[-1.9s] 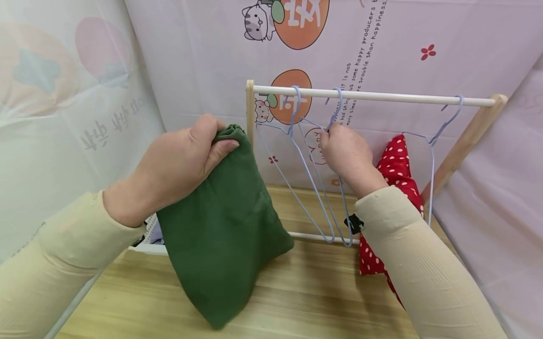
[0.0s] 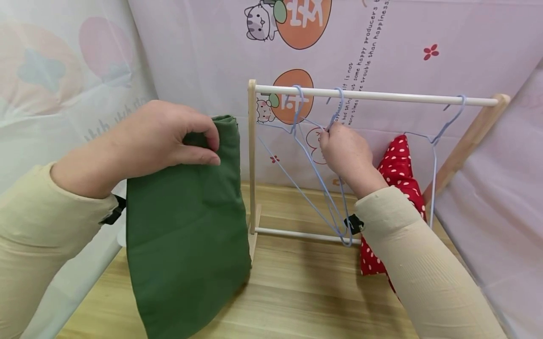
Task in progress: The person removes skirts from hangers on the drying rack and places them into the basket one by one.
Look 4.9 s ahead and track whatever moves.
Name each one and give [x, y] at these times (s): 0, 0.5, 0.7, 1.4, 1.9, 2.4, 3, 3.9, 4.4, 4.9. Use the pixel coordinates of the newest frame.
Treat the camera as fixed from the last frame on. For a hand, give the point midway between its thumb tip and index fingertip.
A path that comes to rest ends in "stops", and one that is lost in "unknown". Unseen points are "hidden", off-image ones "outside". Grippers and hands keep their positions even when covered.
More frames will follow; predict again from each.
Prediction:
green skirt: [187, 226] [179, 200] [164, 202] [142, 154] [165, 138] [186, 138] [216, 132] [211, 150] [193, 163] [185, 177]
left hand: [219, 158] [203, 138] [189, 127] [148, 78] [154, 58] [177, 58] [208, 54] [196, 77] [165, 97] [145, 117]

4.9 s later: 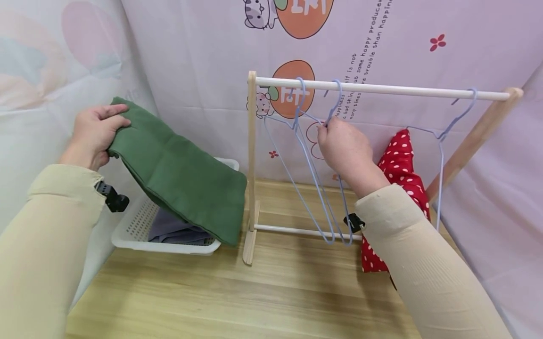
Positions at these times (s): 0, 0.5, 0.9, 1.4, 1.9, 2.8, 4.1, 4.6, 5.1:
green skirt: [180, 174] [176, 188] [174, 197] [174, 201] [180, 205] [195, 209] stops

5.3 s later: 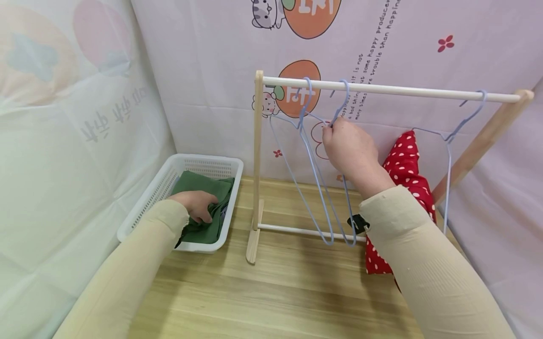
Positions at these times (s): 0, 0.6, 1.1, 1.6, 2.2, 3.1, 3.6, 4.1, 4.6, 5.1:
green skirt: [202, 205] [202, 206] [202, 206] [181, 202] stops
light blue wire hanger: [335, 175] [335, 176] [334, 176] [332, 177] [329, 177] [323, 177] [319, 178] [312, 178] [304, 179] [301, 179]
light blue wire hanger: [303, 174] [303, 174] [303, 174] [303, 174] [303, 174] [303, 174] [303, 174] [303, 174] [285, 179] [283, 177]
left hand: [219, 211] [221, 209] [223, 207] [230, 184] [250, 142] [272, 145] stops
right hand: [335, 132] [335, 132] [335, 133] [333, 133] [331, 133] [325, 133] [319, 133] [311, 132] [303, 131] [296, 130]

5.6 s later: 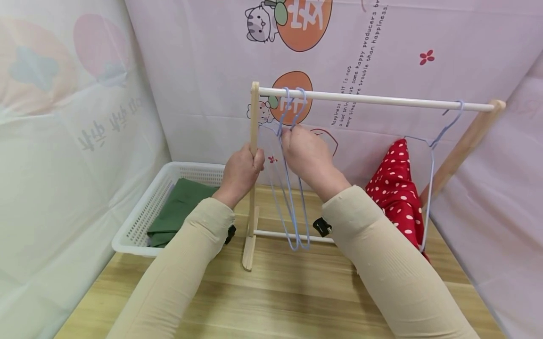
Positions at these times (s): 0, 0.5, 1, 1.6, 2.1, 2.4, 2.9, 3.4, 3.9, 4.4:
right hand: [292, 137] [294, 134] [297, 133] [296, 129] [306, 123] [318, 121] [347, 113] [384, 111] [420, 120] [440, 142]

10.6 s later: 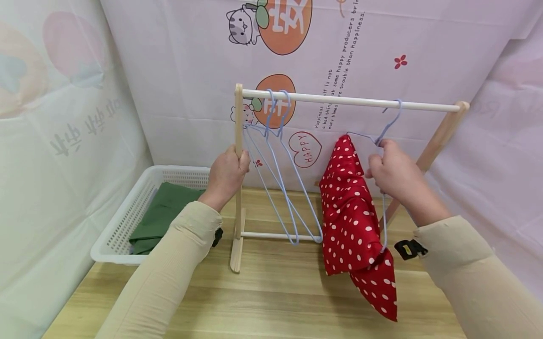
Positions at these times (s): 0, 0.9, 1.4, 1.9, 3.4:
light blue wire hanger: [377, 173] [365, 174] [356, 174] [348, 173] [328, 170]
red polka dot skirt: [353, 224] [344, 227] [338, 227] [331, 226] [314, 223]
right hand: [382, 146] [366, 143] [357, 145] [348, 144] [327, 140]

